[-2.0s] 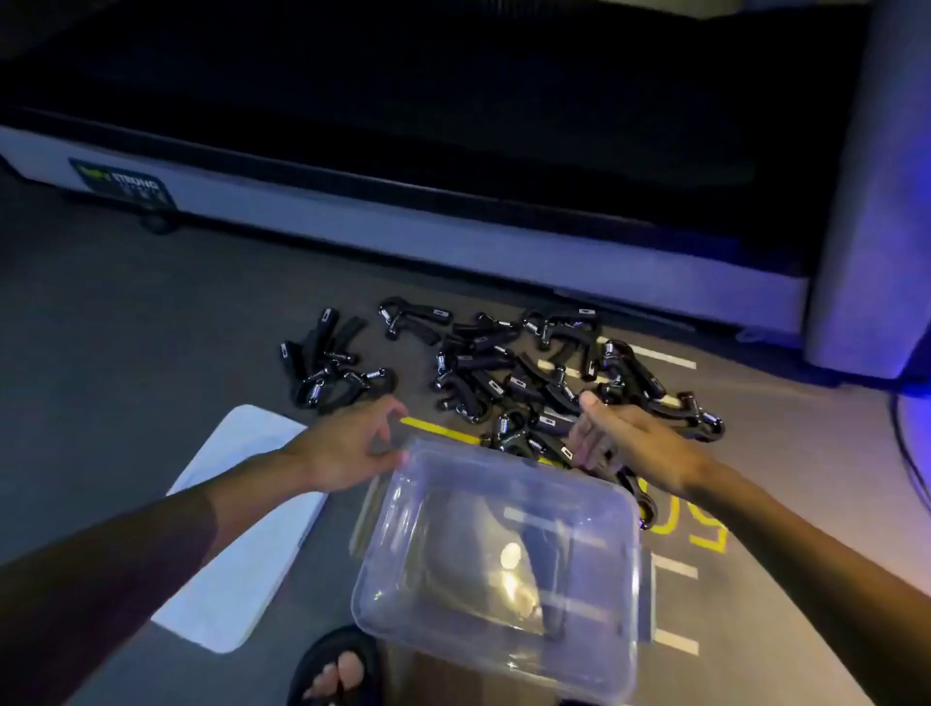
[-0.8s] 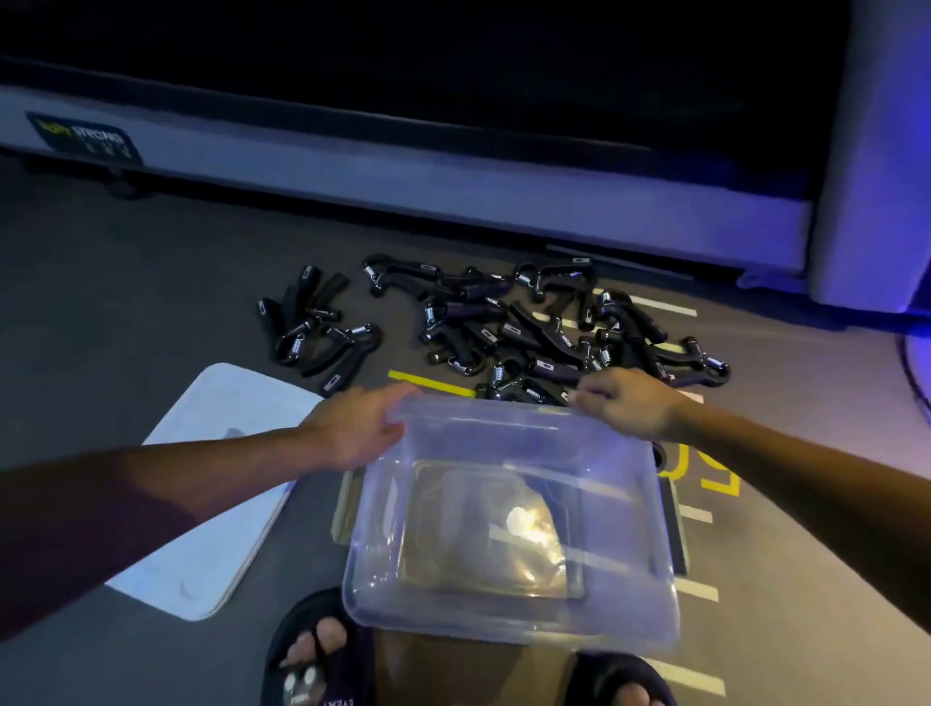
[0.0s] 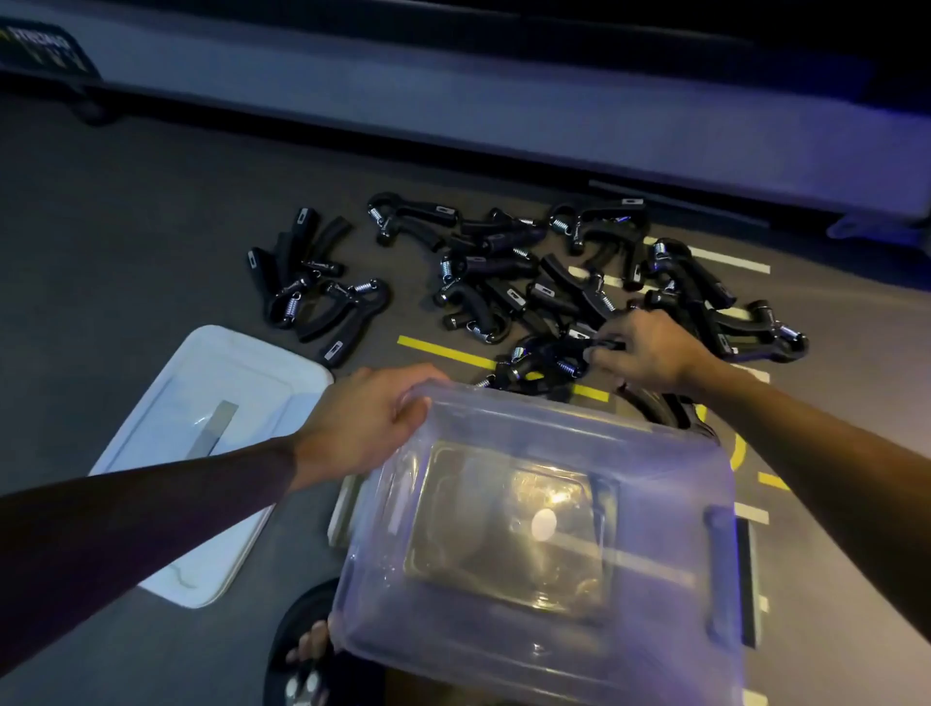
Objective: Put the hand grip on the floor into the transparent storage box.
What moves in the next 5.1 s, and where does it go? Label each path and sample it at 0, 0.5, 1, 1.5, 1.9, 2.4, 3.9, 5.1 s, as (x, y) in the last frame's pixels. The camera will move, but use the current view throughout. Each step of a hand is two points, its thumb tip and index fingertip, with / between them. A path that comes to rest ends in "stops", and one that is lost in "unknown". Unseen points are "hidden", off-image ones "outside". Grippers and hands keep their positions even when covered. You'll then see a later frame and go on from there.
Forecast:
black hand grip: (550, 358) (522, 416) (460, 535) (452, 530) (452, 529) (448, 526) (447, 543) (447, 543)
black hand grip: (606, 343) (606, 343) (606, 343) (606, 343) (606, 343) (606, 343) (595, 288) (472, 540)
left hand: (423, 399)/(448, 376) (416, 407)/(441, 381) (444, 401)/(450, 379) (447, 385)/(448, 384) (455, 413)/(479, 370) (432, 409)/(483, 367) (443, 404)/(482, 382) (442, 402)/(480, 380)
right hand: (591, 348)/(605, 361) (584, 369)/(584, 415) (492, 476)/(506, 511) (486, 500)/(493, 479) (483, 517)/(491, 468) (475, 527)/(485, 455) (621, 281)/(612, 246) (505, 492)/(497, 483)

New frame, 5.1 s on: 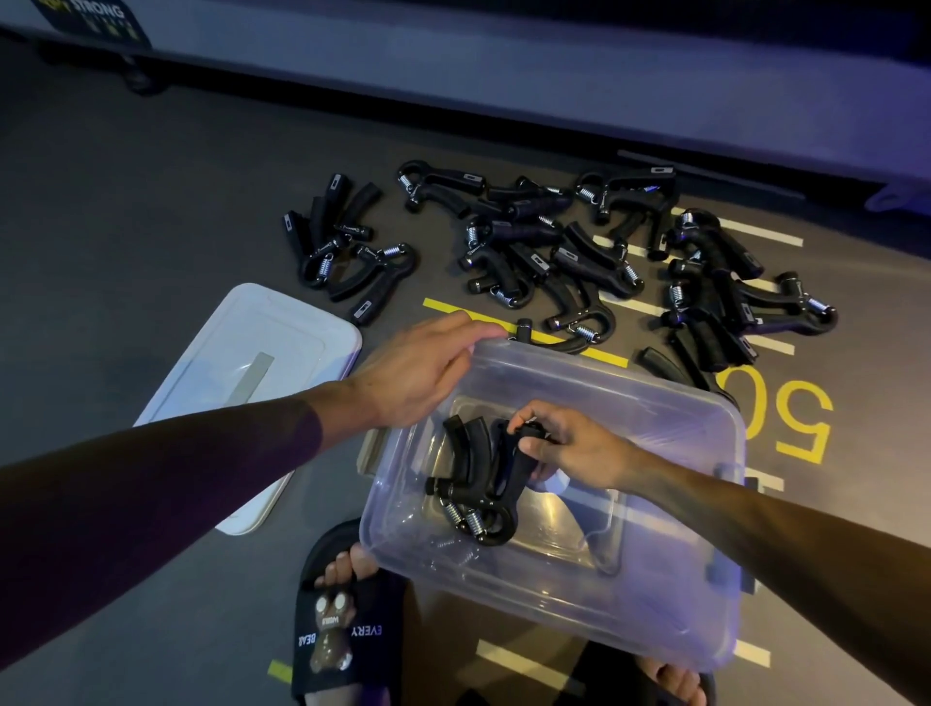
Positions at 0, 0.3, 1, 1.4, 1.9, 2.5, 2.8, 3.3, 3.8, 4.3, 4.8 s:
transparent storage box: (553, 498) (553, 501) (552, 497) (554, 496) (552, 498) (552, 498) (552, 498) (552, 498) (549, 496) (515, 466) (511, 484)
black hand grip: (489, 485) (474, 476) (470, 475) (469, 476) (467, 476) (467, 475) (465, 477) (464, 478) (453, 471) stops
black hand grip: (550, 341) (550, 341) (550, 341) (550, 341) (550, 341) (550, 341) (550, 341) (550, 341) (550, 341) (541, 341) (566, 321)
left hand: (465, 349)/(502, 331) (464, 348)/(501, 330) (465, 346)/(502, 330) (466, 347)/(503, 331) (466, 348)/(503, 331) (466, 349)/(501, 331) (466, 350)/(502, 332) (465, 350)/(502, 332) (462, 345)/(501, 332) (440, 327)/(470, 317) (442, 330)/(477, 315)
right hand: (522, 442)/(515, 434) (509, 440)/(501, 432) (497, 463)/(490, 409) (498, 458)/(490, 406) (497, 434)/(508, 421) (493, 443)/(503, 426) (487, 446)/(496, 419) (477, 450)/(491, 413) (554, 292)/(547, 306) (566, 359)/(555, 337) (553, 312)/(572, 313)

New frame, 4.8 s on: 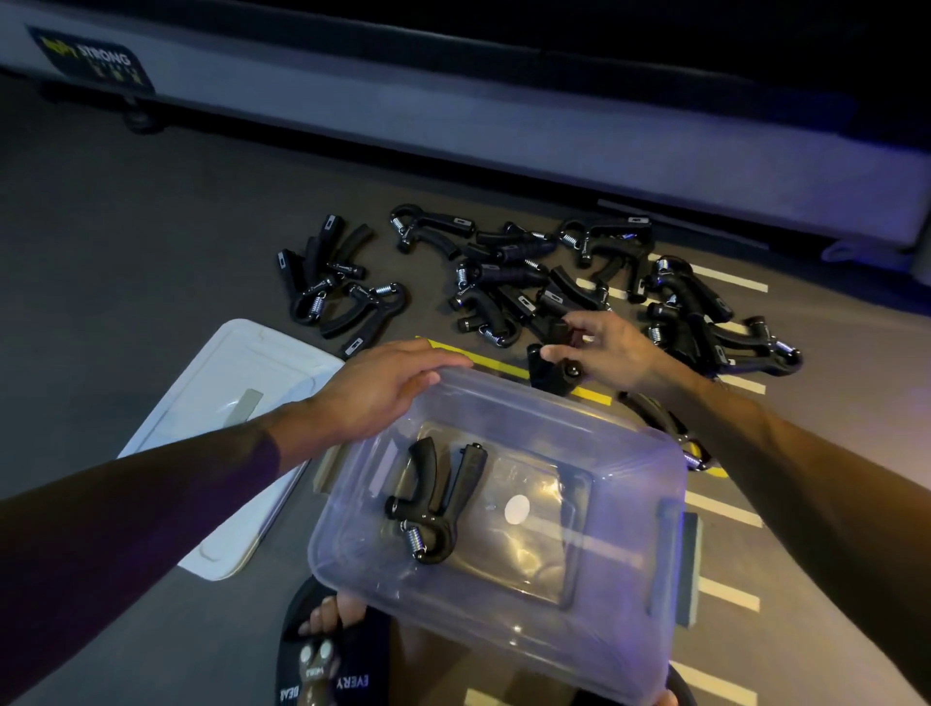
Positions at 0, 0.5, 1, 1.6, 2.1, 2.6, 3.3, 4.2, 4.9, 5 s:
transparent storage box: (502, 527) (520, 553) (520, 553) (524, 542) stops
black hand grip: (553, 364) (567, 346) (501, 380) (445, 525) (443, 520) (440, 520) stops
left hand: (435, 372)/(468, 358) (467, 344)/(491, 334) (465, 376)/(464, 382) (463, 390)/(475, 378) stops
right hand: (541, 355)/(558, 356) (597, 300)/(571, 286) (557, 345)/(545, 336) (482, 477)/(479, 466) (483, 473)/(481, 459) (466, 472)/(491, 465) (458, 472)/(489, 457) (457, 474)/(486, 453) (447, 475)/(485, 452) (447, 475)/(483, 455)

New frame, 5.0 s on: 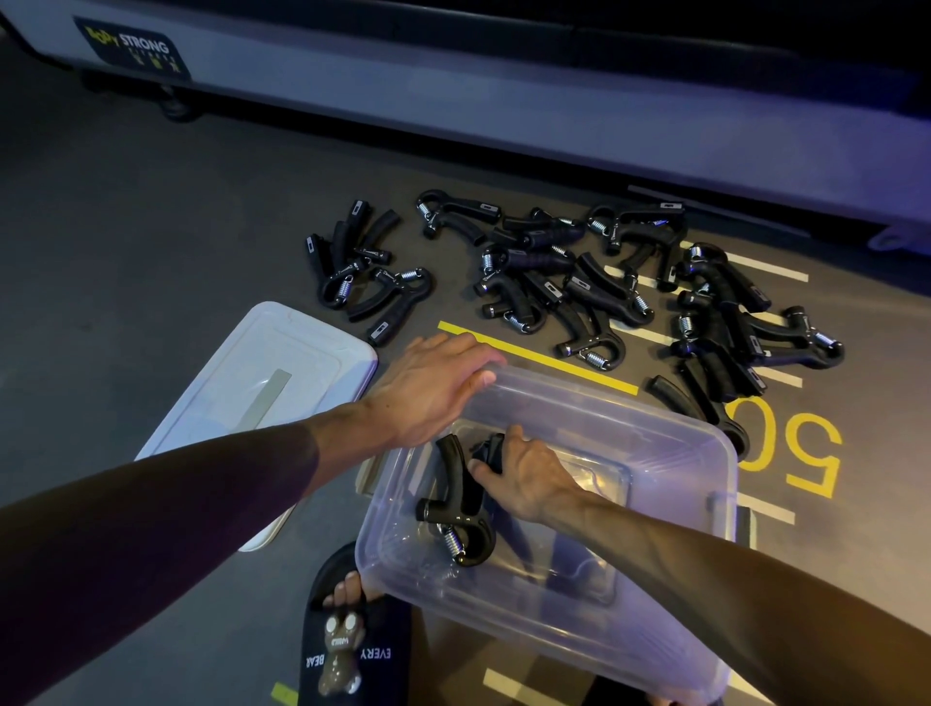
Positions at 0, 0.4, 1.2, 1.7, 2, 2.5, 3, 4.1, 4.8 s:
black hand grip: (698, 405) (698, 405) (696, 406) (694, 376) (686, 301) (556, 357) (541, 442) (461, 502) (459, 503)
left hand: (486, 372)/(494, 364) (486, 373)/(494, 364) (488, 371)/(493, 368) (488, 370)/(494, 368) (510, 370)/(518, 348) (529, 365)/(537, 346) (493, 315)/(501, 337) (483, 369)/(506, 356) (482, 367)/(507, 352)
right hand: (471, 458)/(507, 440) (474, 461)/(509, 447) (691, 401)/(694, 402) (684, 400)/(689, 380) (683, 283)/(688, 271) (602, 299)/(624, 302) (584, 373)/(584, 377) (483, 459)/(501, 437) (465, 466)/(499, 472)

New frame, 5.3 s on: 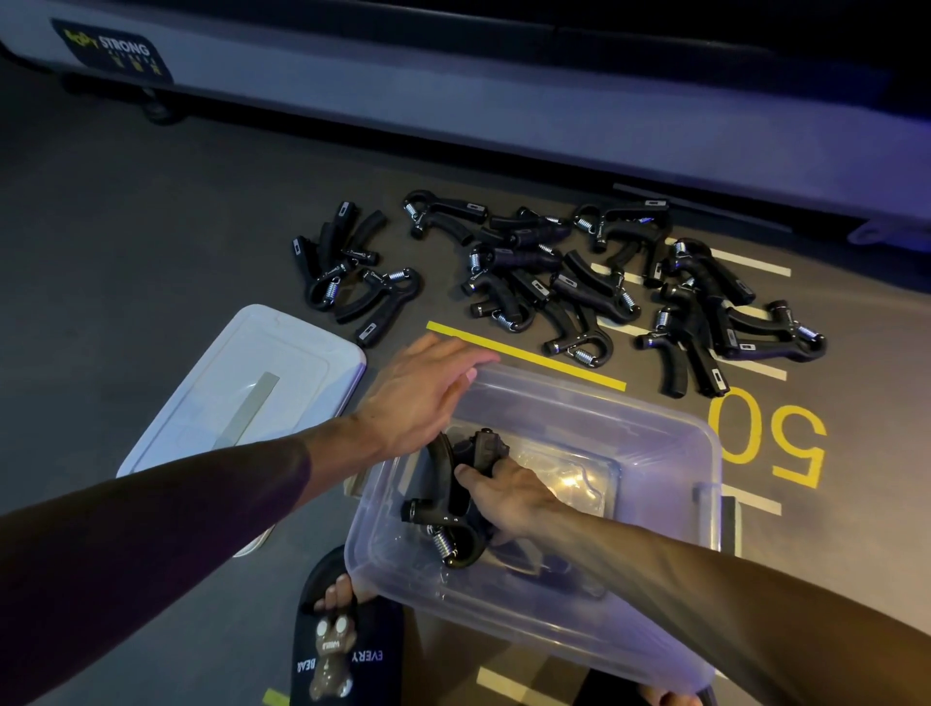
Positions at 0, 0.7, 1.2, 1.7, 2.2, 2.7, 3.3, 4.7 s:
transparent storage box: (535, 524) (537, 524) (535, 511) (541, 482) (540, 488) (536, 498) (540, 524) (539, 520)
black hand grip: (576, 332) (576, 332) (573, 334) (571, 335) (567, 371) (564, 287) (461, 504) (450, 503)
left hand: (469, 367)/(494, 352) (470, 368)/(495, 354) (489, 352)/(467, 376) (488, 347)/(469, 378) (490, 344)/(464, 377) (491, 343)/(450, 372) stops
right hand: (456, 462)/(486, 479) (454, 469)/(475, 461) (563, 336)/(560, 349) (578, 332)/(582, 325) (572, 355)/(603, 360) (583, 272)/(605, 249) (484, 472)/(498, 455) (463, 478)/(474, 434)

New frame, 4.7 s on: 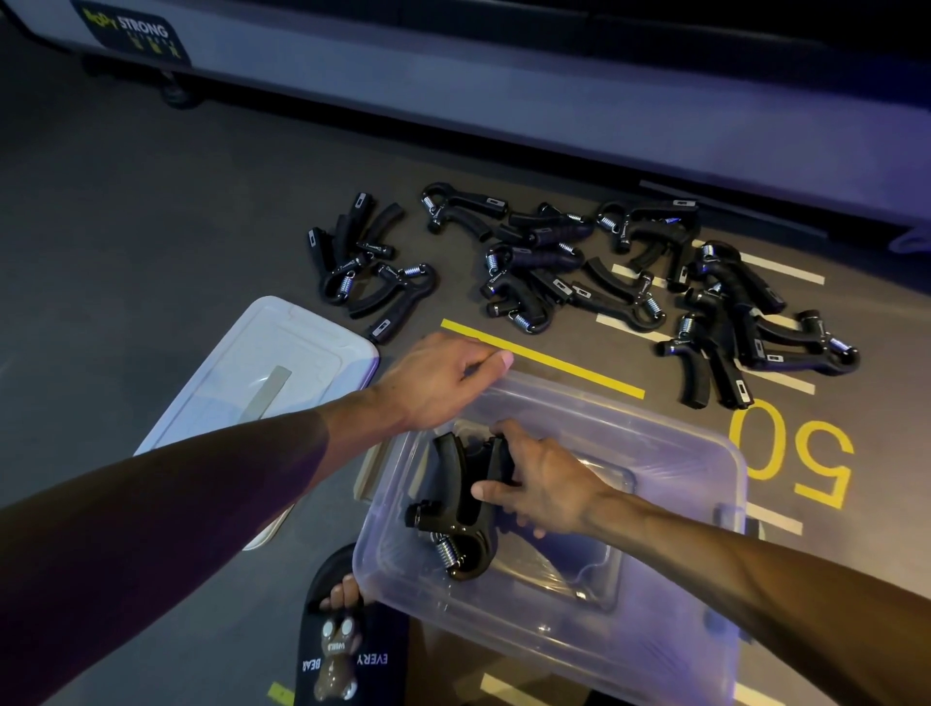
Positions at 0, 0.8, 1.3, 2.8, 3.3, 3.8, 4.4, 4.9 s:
transparent storage box: (553, 536) (551, 509) (553, 501) (549, 543) stops
black hand grip: (521, 282) (521, 282) (514, 291) (522, 449) (467, 515) (458, 519) stops
left hand: (506, 351)/(460, 378) (498, 337)/(489, 378) (495, 337)/(478, 378) (493, 452)/(485, 442) (485, 384)/(491, 373) (477, 388)/(497, 360) (473, 393)/(496, 362) (480, 388)/(494, 365)
right hand: (475, 486)/(487, 441) (556, 301)/(562, 297) (532, 297)/(554, 292) (596, 391)/(587, 374) (508, 436)/(506, 435) (490, 447)/(491, 441) (488, 464)/(493, 432) (498, 438)/(499, 426)

